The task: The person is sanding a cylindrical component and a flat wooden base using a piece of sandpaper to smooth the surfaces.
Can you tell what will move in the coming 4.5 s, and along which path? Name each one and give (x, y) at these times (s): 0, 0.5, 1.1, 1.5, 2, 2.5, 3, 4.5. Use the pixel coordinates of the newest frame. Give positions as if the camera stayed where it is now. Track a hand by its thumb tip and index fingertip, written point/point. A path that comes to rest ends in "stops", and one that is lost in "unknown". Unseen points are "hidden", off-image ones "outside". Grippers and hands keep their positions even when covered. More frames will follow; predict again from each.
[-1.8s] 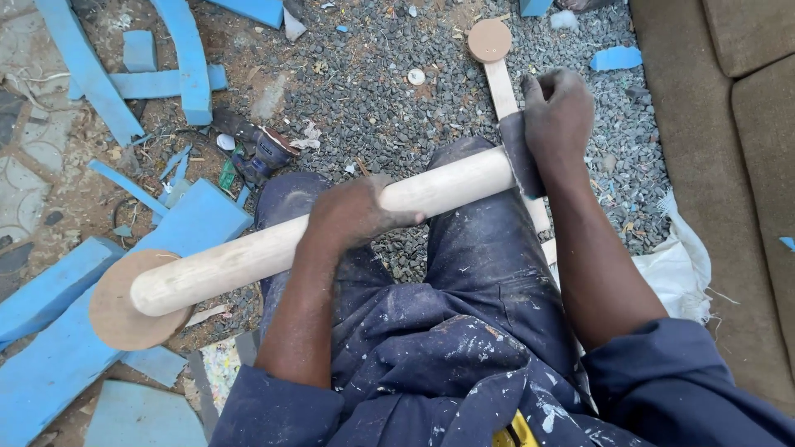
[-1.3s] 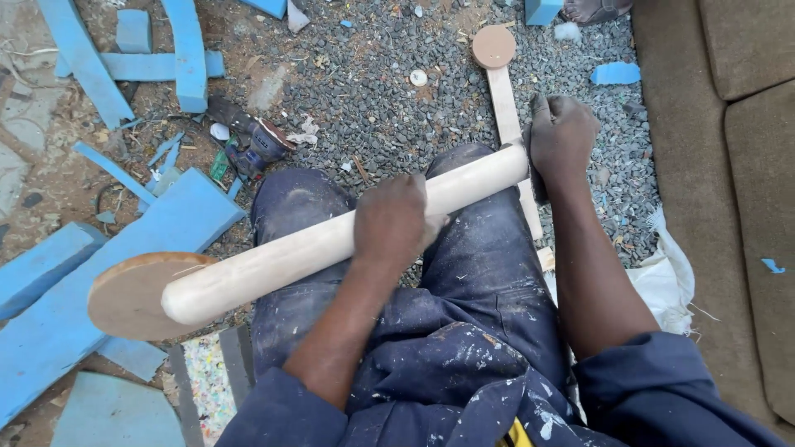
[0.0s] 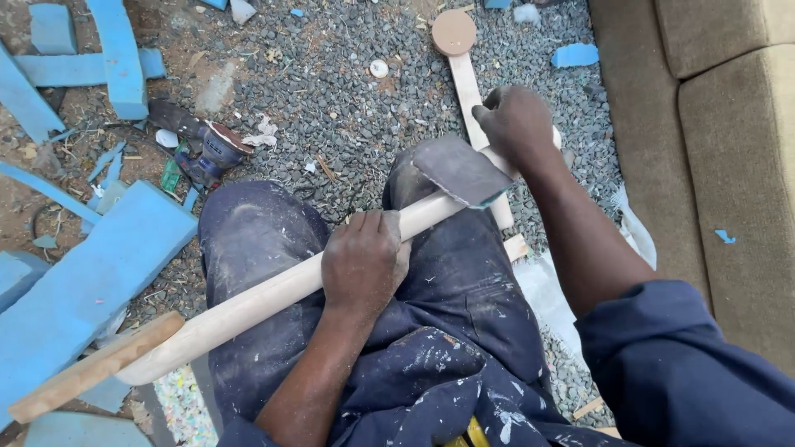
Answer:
wooden post with round disc: (323, 272) (332, 262) (326, 266) (324, 264) (324, 264) (320, 267) (333, 259) (341, 257)
dark sandpaper piece: (460, 171) (429, 224) (427, 206) (437, 203) (434, 207) (443, 203) (531, 166) (445, 208)
left hand: (400, 235)/(386, 228) (394, 230)/(388, 224) (392, 232)/(387, 229) (399, 233)/(389, 220) (394, 235)/(384, 224) (395, 239)/(385, 223) (374, 270)/(349, 254) (361, 263)/(352, 252)
right hand: (477, 113)/(486, 111) (413, 185)/(418, 170) (389, 187)/(393, 160) (398, 191)/(400, 166) (402, 183)/(397, 165) (415, 183)/(412, 168) (523, 152)/(538, 136) (451, 235)/(414, 198)

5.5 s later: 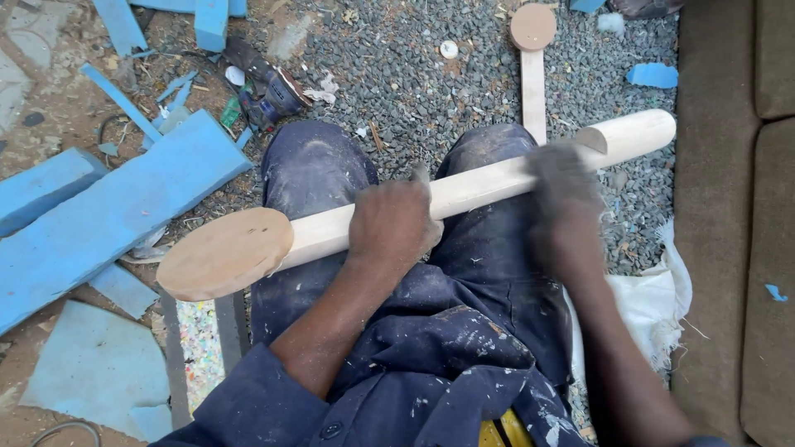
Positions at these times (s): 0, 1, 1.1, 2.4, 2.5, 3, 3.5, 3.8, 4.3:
dark sandpaper piece: (556, 174) (565, 162) (505, 193) (633, 179) (664, 170) (631, 158) (614, 154) (600, 137) (597, 119)
left hand: (419, 218)/(411, 209) (423, 222)/(407, 189) (426, 230)/(412, 191) (549, 196)/(516, 155) (560, 188)/(514, 156) (551, 195)/(517, 156) (540, 180)/(519, 168) (539, 191)/(514, 165) (536, 190)/(511, 165)
right hand: (546, 201)/(526, 151) (577, 198)/(551, 156) (520, 228)/(481, 186) (652, 197)/(677, 148) (672, 189)/(688, 146) (645, 153)/(681, 105) (597, 144)/(644, 120) (590, 125)/(624, 107) (586, 111)/(621, 84)

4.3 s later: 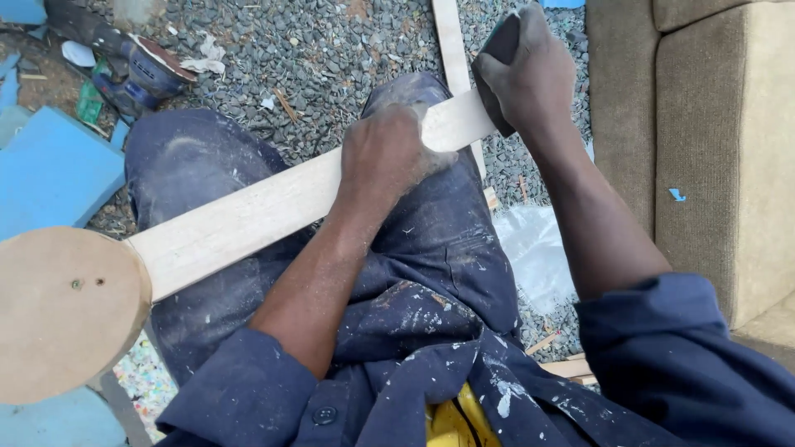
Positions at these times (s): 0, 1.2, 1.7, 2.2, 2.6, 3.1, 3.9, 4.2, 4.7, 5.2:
dark sandpaper piece: (499, 68) (476, 153) (409, 175) (423, 158) (447, 123) (387, 163) (439, 112) (435, 101) (435, 124) (446, 157)
left hand: (448, 157)/(418, 132) (325, 107)/(329, 149) (334, 135)/(318, 180) (332, 122)/(308, 186) (343, 121)/(318, 154) (339, 114)/(313, 144) (389, 178)/(360, 142) (382, 178)/(362, 142) (389, 177)/(363, 143) (390, 176)/(362, 150)
right hand: (487, 60)/(517, 24) (487, 178)/(487, 126) (424, 211)/(391, 166) (424, 186)/(401, 143) (455, 153)/(443, 99) (386, 196)/(356, 150) (466, 155)/(432, 99) (461, 141)/(428, 85) (447, 176)/(433, 102) (477, 214)/(444, 140)

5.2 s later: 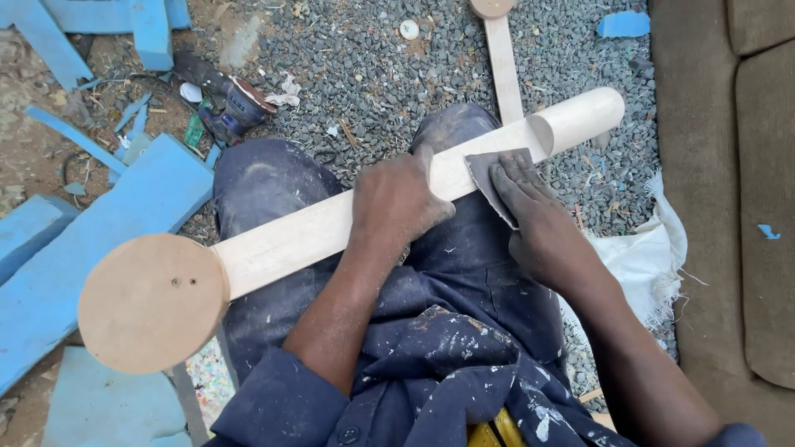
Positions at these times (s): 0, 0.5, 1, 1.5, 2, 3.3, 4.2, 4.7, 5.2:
dark sandpaper piece: (497, 183) (478, 170) (480, 158) (482, 145) (493, 115) (474, 170) (490, 152) (460, 160) (459, 164)
left hand: (443, 202)/(418, 178) (441, 198)/(415, 169) (430, 194)/(415, 166) (433, 197)/(415, 161) (434, 198)/(418, 169) (429, 145)/(410, 134) (427, 149)/(391, 113) (428, 147)/(385, 108) (428, 145)/(385, 101)
right hand: (528, 237)/(495, 167) (490, 225)/(471, 152) (441, 191)/(471, 127) (461, 163)/(479, 126) (464, 150)/(483, 107) (436, 200)/(444, 166) (457, 174)/(478, 120) (441, 200)/(441, 154) (425, 178)/(436, 149)

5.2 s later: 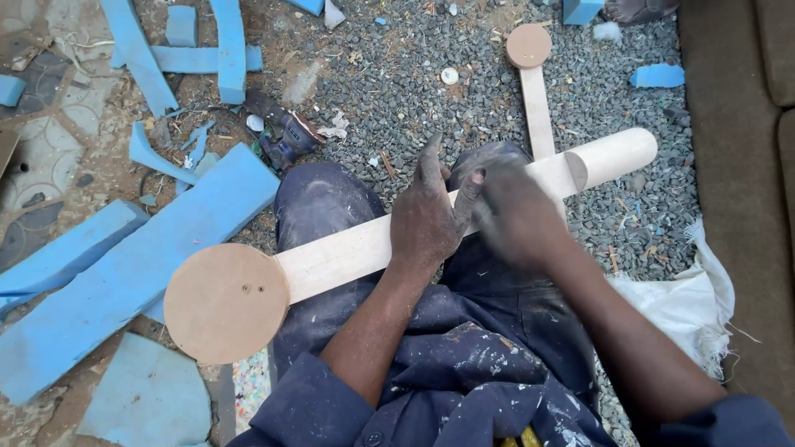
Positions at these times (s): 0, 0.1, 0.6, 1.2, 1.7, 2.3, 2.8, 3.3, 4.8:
wooden post with round disc: (407, 236) (405, 235) (402, 235) (393, 239) (391, 237) (392, 232) (398, 235) (402, 234) (397, 242)
dark sandpaper piece: (499, 196) (495, 197) (515, 199) (533, 210) (531, 212) (541, 202) (481, 228) (529, 184) (504, 204)
left hand: (473, 177)/(434, 138) (474, 180)/(432, 141) (478, 176)/(451, 172) (459, 188)/(445, 214) (453, 186)/(442, 212) (453, 177)/(444, 199) (469, 164)/(452, 173) (467, 162)/(447, 168) (472, 165)/(444, 175)
right hand: (467, 207)/(478, 181) (458, 223)/(464, 189) (485, 225)/(495, 178) (534, 249)/(512, 187) (520, 237)/(509, 196) (524, 215)/(520, 179) (487, 262)/(447, 220) (517, 203)/(512, 161) (522, 241)/(485, 186)

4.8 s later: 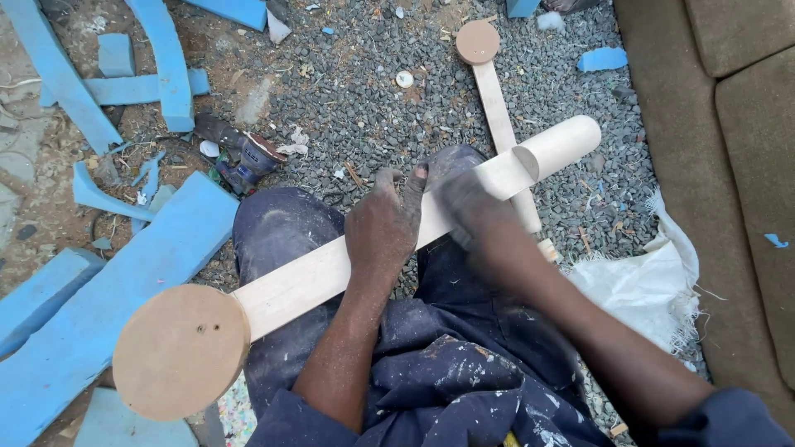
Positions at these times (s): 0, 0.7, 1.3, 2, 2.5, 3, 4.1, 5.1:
dark sandpaper piece: (462, 202) (442, 227) (446, 216) (493, 186) (498, 196) (433, 223) (440, 204) (454, 192)
left hand: (423, 170)/(400, 180) (421, 173)/(402, 190) (418, 170)/(398, 190) (446, 232)/(410, 206) (438, 233)/(411, 207) (403, 257)/(384, 222) (404, 254)/(382, 226) (401, 261)/(381, 226)
right hand: (484, 237)/(441, 187) (463, 263)/(414, 221) (467, 259)/(418, 209) (521, 221)/(482, 174) (527, 235)/(485, 179) (469, 270)/(414, 212) (469, 247)/(425, 183) (453, 221)/(439, 178)

